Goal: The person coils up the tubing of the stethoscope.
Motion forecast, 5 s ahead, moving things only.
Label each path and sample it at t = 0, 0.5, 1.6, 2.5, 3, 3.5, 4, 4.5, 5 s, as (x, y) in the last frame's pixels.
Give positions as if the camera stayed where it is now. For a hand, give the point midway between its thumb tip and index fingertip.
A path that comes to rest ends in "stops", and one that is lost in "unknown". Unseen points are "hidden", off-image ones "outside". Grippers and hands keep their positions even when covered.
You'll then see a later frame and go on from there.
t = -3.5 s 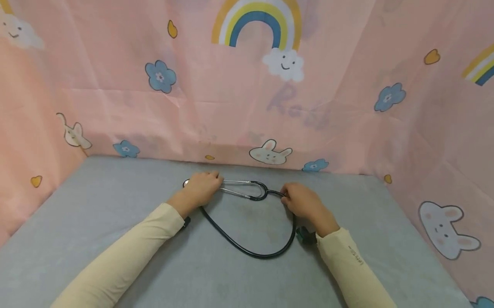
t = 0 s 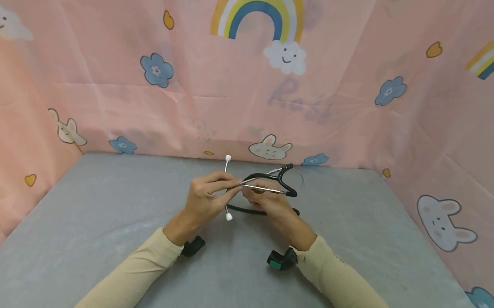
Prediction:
black stethoscope: (259, 187) (247, 173) (249, 191) (255, 201) (258, 202) (250, 183) (234, 167) (232, 169) (242, 188)
left hand: (248, 185) (238, 173) (249, 188) (251, 199) (258, 197) (246, 181) (232, 162) (230, 163) (246, 183)

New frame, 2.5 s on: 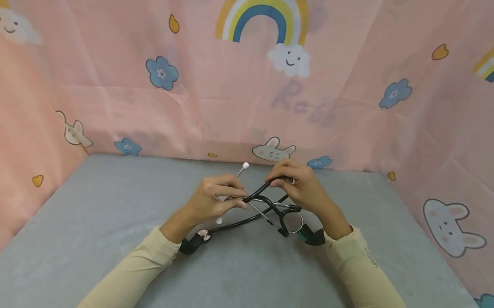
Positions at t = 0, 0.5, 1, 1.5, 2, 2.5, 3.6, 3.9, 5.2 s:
black stethoscope: (259, 204) (262, 205) (254, 185) (238, 169) (235, 171) (245, 190) (258, 203) (258, 203) (251, 183)
left hand: (254, 202) (261, 199) (250, 183) (235, 164) (234, 165) (250, 185) (257, 197) (261, 199) (252, 181)
right hand: (275, 182) (274, 174) (262, 183) (239, 196) (243, 198) (259, 184) (269, 177) (269, 176) (258, 188)

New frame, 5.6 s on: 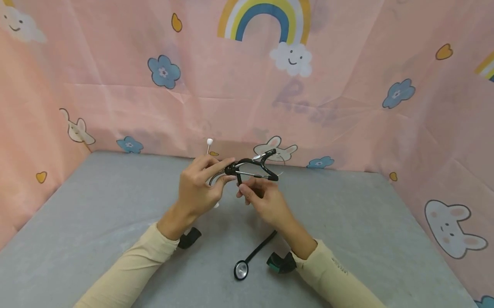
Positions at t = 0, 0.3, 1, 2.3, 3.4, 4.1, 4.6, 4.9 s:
black stethoscope: (241, 170) (228, 159) (230, 165) (260, 206) (253, 194) (238, 173) stops
left hand: (242, 167) (231, 158) (232, 162) (259, 203) (256, 190) (245, 171) (245, 170) (244, 166)
right hand: (246, 189) (241, 192) (242, 195) (267, 182) (267, 174) (256, 185) stops

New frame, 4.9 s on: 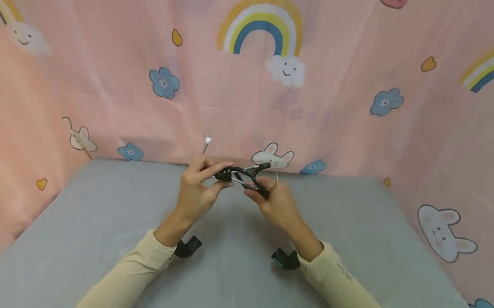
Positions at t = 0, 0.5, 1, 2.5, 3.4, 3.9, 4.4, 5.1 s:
black stethoscope: (235, 175) (229, 172) (229, 173) (252, 208) (253, 203) (243, 186) (225, 166) (215, 159)
left hand: (241, 173) (235, 172) (234, 171) (255, 208) (258, 201) (250, 186) (232, 166) (221, 158)
right hand: (253, 191) (239, 199) (237, 201) (263, 194) (266, 183) (268, 176) (249, 188) (239, 199)

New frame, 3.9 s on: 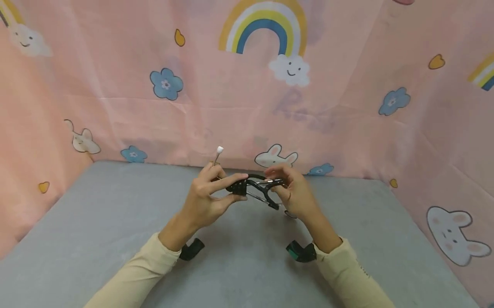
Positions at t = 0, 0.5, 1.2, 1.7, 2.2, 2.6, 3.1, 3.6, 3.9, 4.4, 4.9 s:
black stethoscope: (247, 187) (229, 168) (219, 160) (221, 163) (233, 180) (247, 201) (252, 206) (246, 191) (241, 184) (227, 166) (232, 174)
left hand: (254, 188) (236, 167) (225, 159) (228, 162) (239, 176) (252, 201) (255, 206) (249, 193) (244, 183) (231, 166) (237, 172)
right hand: (273, 177) (253, 190) (243, 201) (243, 202) (252, 197) (263, 186) (262, 188) (255, 189) (250, 188) (244, 193) (242, 196)

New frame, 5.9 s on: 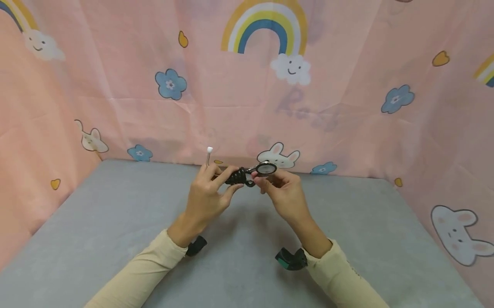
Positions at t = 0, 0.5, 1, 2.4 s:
right hand: (260, 176) (275, 162) (275, 165) (269, 174)

